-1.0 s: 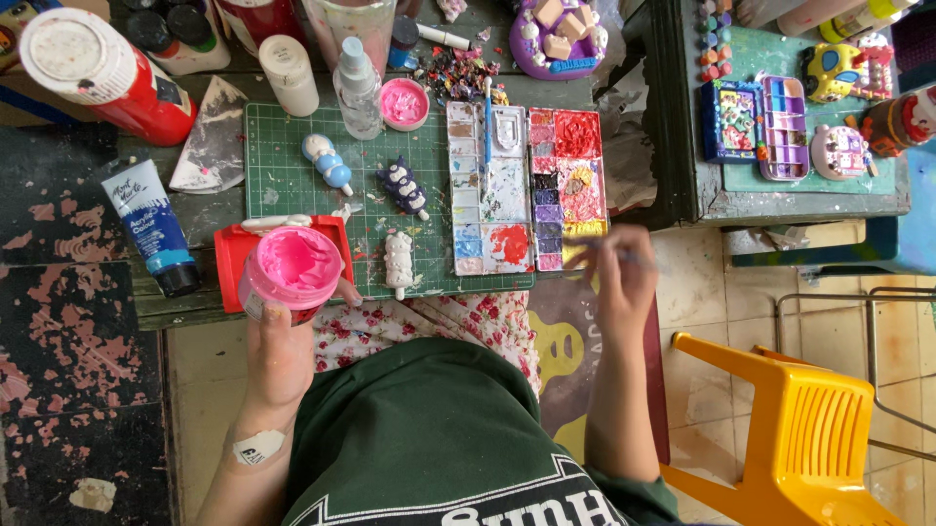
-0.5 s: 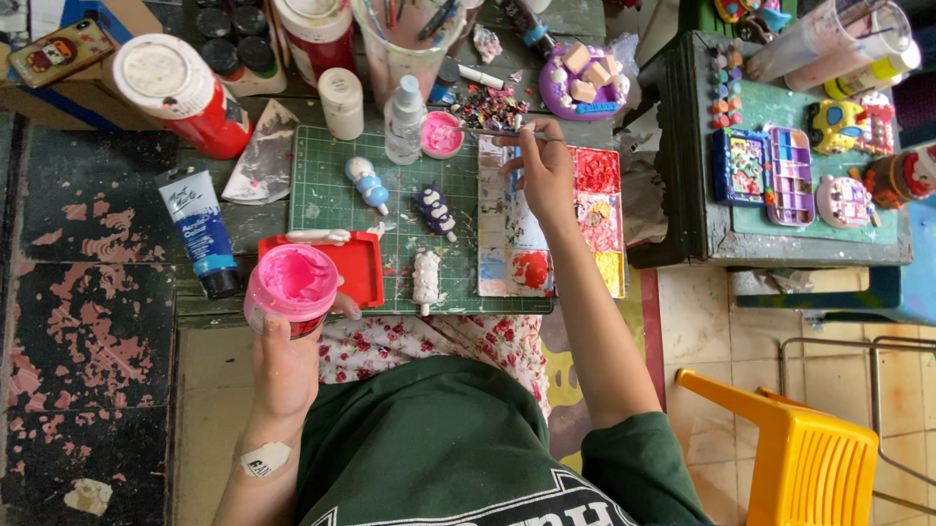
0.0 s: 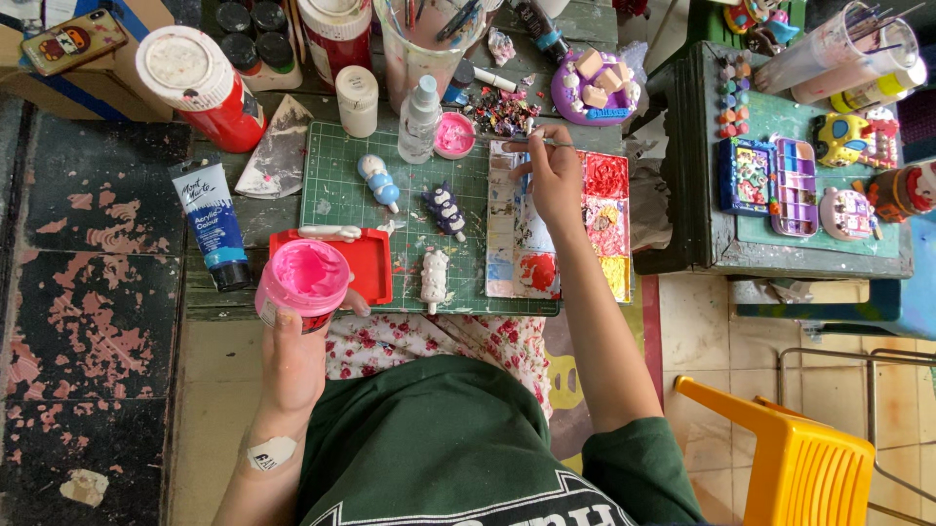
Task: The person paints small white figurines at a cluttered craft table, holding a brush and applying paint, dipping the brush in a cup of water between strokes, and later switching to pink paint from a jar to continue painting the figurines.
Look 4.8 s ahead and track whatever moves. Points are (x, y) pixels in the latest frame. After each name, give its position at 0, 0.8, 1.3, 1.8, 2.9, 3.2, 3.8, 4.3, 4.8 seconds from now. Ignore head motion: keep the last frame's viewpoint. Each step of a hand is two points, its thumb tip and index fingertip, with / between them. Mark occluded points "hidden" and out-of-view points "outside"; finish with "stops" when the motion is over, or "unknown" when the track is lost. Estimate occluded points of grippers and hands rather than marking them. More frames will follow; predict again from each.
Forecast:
open jar of pink paint: (304, 283) (305, 283) (307, 286) (343, 284) (339, 283) (355, 289) (377, 302) (361, 297) (357, 294)
thin dark paintbrush: (518, 140) (509, 143) (547, 184) (575, 310) (574, 309) (568, 304) (566, 304) (578, 300) (570, 305)
left hand: (285, 312)/(325, 267) (285, 311)/(325, 268) (286, 316)/(322, 267) (321, 308)/(358, 261) (321, 313)/(352, 259) (385, 324)/(344, 257) (415, 335)/(372, 269) (400, 324)/(354, 258) (398, 317)/(355, 253)
right hand: (534, 136)/(533, 136) (535, 135)/(531, 140) (585, 181)/(573, 186) (584, 313)/(582, 308) (573, 310)/(568, 302) (574, 304)/(568, 298) (569, 304)/(562, 298) (577, 298)/(569, 295) (578, 304)/(571, 301)

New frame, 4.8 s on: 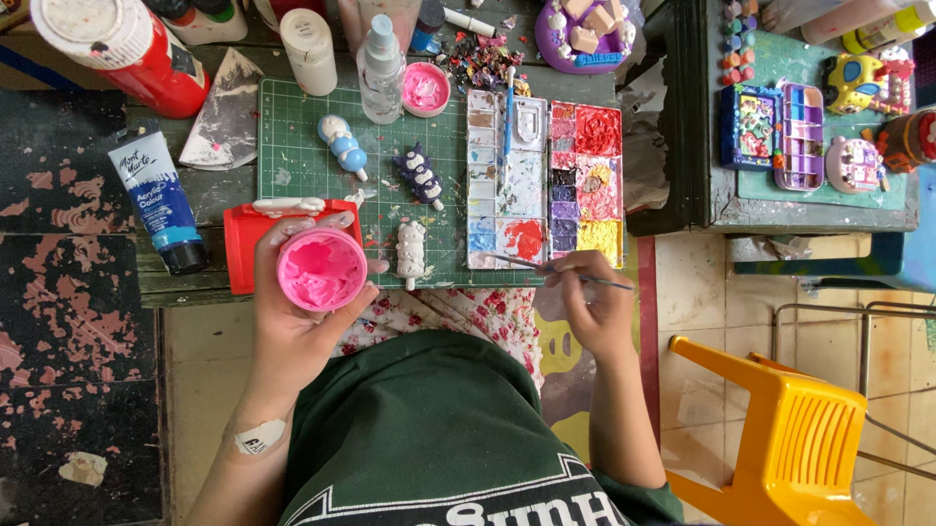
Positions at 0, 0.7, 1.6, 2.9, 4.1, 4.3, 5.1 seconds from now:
open jar of pink paint: (322, 270) (328, 270) (310, 268) (160, 256) (201, 253) (206, 253) (215, 254)
left hand: (370, 293)/(315, 226) (374, 295)/(321, 227) (358, 288)/(300, 221) (246, 266)/(136, 222) (276, 264)/(172, 220) (278, 268)/(174, 223) (286, 268)/(187, 223)
right hand: (566, 271)/(560, 268) (558, 271)/(550, 266) (561, 268)/(552, 264) (547, 269)/(540, 268) (553, 265)/(542, 262) (554, 265)/(547, 269) (563, 262)/(550, 262)

